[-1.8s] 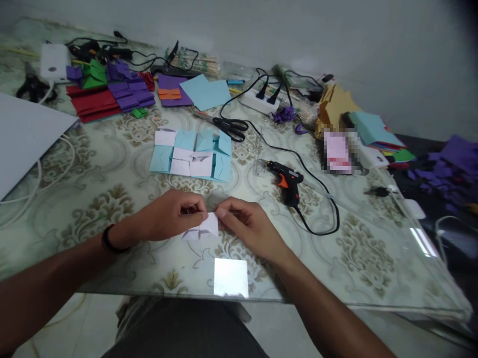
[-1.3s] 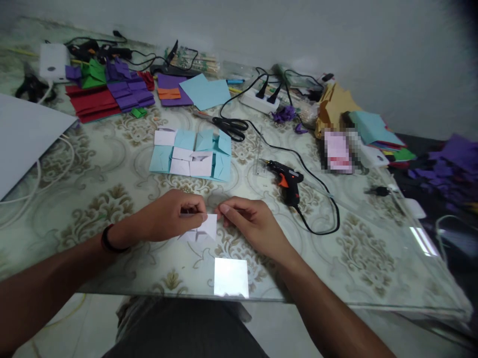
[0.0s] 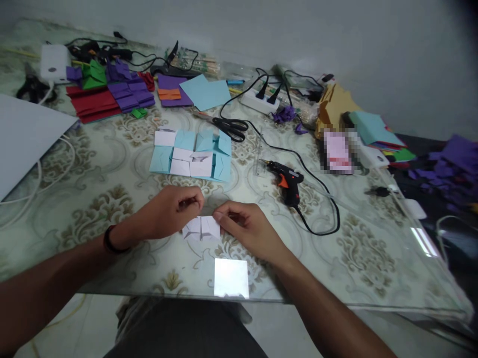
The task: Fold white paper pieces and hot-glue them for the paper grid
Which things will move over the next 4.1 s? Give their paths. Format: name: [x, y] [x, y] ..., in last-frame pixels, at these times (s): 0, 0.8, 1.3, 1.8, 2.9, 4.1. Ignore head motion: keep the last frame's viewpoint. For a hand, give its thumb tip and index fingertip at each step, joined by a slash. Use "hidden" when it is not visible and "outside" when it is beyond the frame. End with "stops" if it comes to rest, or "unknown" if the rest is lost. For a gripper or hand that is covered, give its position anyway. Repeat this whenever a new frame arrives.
left hand: [195, 208]/[194, 216] [210, 211]/[202, 222] [209, 219]/[198, 228] [208, 221]/[197, 229] [208, 217]/[192, 227] [206, 217]/[193, 227]

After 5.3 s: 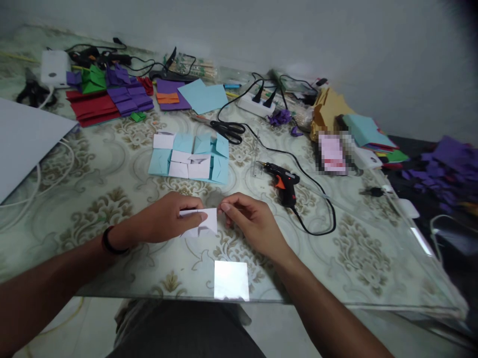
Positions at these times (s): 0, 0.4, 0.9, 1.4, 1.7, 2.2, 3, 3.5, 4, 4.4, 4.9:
small folded white paper piece: [199, 222] [200, 222] [201, 224] [200, 225] [200, 221] [202, 220] [197, 215] [205, 220] [206, 224] [203, 216] [202, 206]
left hand: [206, 215]/[191, 224] [207, 215]/[194, 225] [207, 219]/[195, 229] [205, 215]/[190, 228] [204, 210]/[186, 221] [205, 210]/[193, 224] [202, 205]/[187, 219] [206, 213]/[200, 224] [203, 218]/[202, 225] [203, 217]/[184, 225] [201, 204]/[186, 212]
right hand: [219, 204]/[220, 210] [230, 197]/[236, 224] [213, 215]/[219, 227] [215, 214]/[216, 226] [219, 208]/[218, 216] [214, 212]/[219, 222] [230, 208]/[238, 221] [211, 218]/[222, 226] [210, 222]/[223, 234] [209, 219]/[217, 231] [231, 199]/[228, 210]

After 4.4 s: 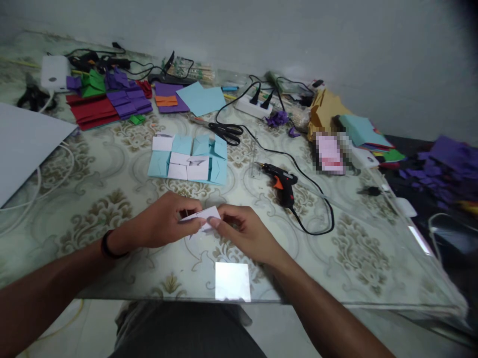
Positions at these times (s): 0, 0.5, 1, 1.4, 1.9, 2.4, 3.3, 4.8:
small folded white paper piece: [202, 218] [201, 207] [193, 195] [189, 196] [186, 194] stops
black hot glue gun with orange trigger: [282, 181] [282, 181] [278, 178] [306, 162] [302, 167] [241, 213] [233, 217] [239, 212]
left hand: [202, 219]/[184, 227] [200, 206]/[185, 214] [197, 197]/[193, 201] [196, 203]/[190, 192] [193, 200]/[188, 199] [191, 198]/[182, 199] stops
right hand: [208, 220]/[216, 232] [229, 201]/[227, 212] [274, 189]/[282, 191] [288, 178]/[291, 177] [287, 183]/[282, 183] [227, 219]/[233, 225] [220, 222]/[235, 227] [226, 218]/[239, 223]

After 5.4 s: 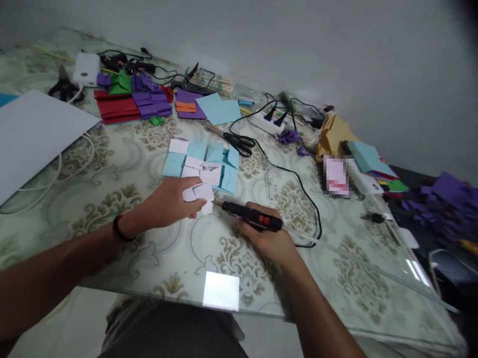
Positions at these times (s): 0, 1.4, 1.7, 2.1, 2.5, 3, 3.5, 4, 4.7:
black hot glue gun with orange trigger: [253, 217] [239, 223] [239, 223] [241, 222] [245, 220] [245, 220] [246, 219] [243, 220] [252, 215]
left hand: [203, 201]/[194, 202] [205, 194]/[193, 209] [205, 193]/[194, 208] [203, 192]/[192, 206] [200, 188]/[189, 202] [198, 183]/[188, 199] [198, 183]/[186, 199] [202, 190]/[191, 204] [204, 193]/[193, 210]
right hand: [237, 221]/[249, 228] [229, 226]/[237, 229] [229, 226]/[237, 230] [231, 226]/[239, 230] [236, 224]/[245, 230] [233, 221]/[244, 229] [232, 220]/[243, 228] [230, 221]/[239, 228] [236, 214]/[244, 220]

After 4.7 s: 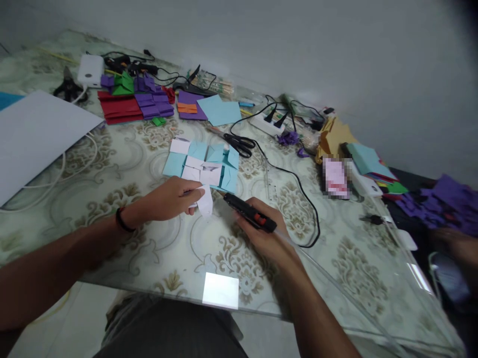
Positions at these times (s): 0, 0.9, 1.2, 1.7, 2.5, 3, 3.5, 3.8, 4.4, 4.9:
small folded white paper piece: [202, 200] [206, 200] [214, 206] [216, 209] [216, 215] [210, 217] [211, 213] [212, 215] [210, 216] [212, 219]
black hot glue gun with orange trigger: [251, 214] [271, 196] stops
left hand: [204, 192]/[193, 208] [209, 187]/[208, 210] [214, 194]/[208, 211] [214, 200]/[201, 214] [219, 214]/[207, 224] [213, 217]/[202, 224] [215, 212]/[206, 220] [220, 218]/[212, 225] [218, 216]/[212, 224] [216, 217]/[207, 225]
right hand: [235, 213]/[243, 219] [257, 206]/[256, 196] [218, 217]/[224, 217] [218, 215]/[223, 223] [218, 214]/[237, 225] [224, 210]/[223, 220] [235, 200]/[230, 208] [219, 215]/[225, 226] [226, 208]/[224, 222] [220, 212]/[228, 224]

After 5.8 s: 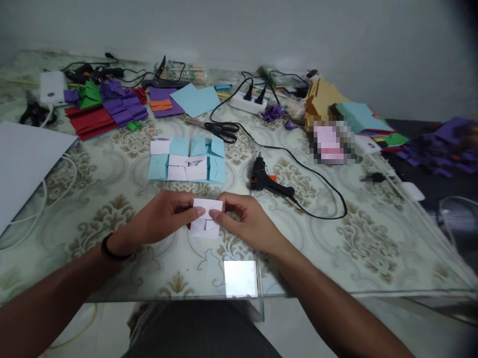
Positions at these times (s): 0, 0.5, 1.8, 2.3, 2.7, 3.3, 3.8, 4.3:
small folded white paper piece: [206, 218] [203, 217] [206, 224] [190, 211] [193, 210] [191, 207] [188, 212] [197, 225]
black hot glue gun with orange trigger: [262, 178] [262, 178] [262, 178] [260, 174] [259, 175] [280, 169] [274, 169] [276, 165]
right hand: [206, 214]/[219, 220] [202, 214]/[214, 222] [206, 206]/[206, 211] [264, 174]/[262, 166] [267, 187]/[261, 176] [260, 174]/[264, 187] [253, 170]/[253, 188] [256, 168]/[254, 185]

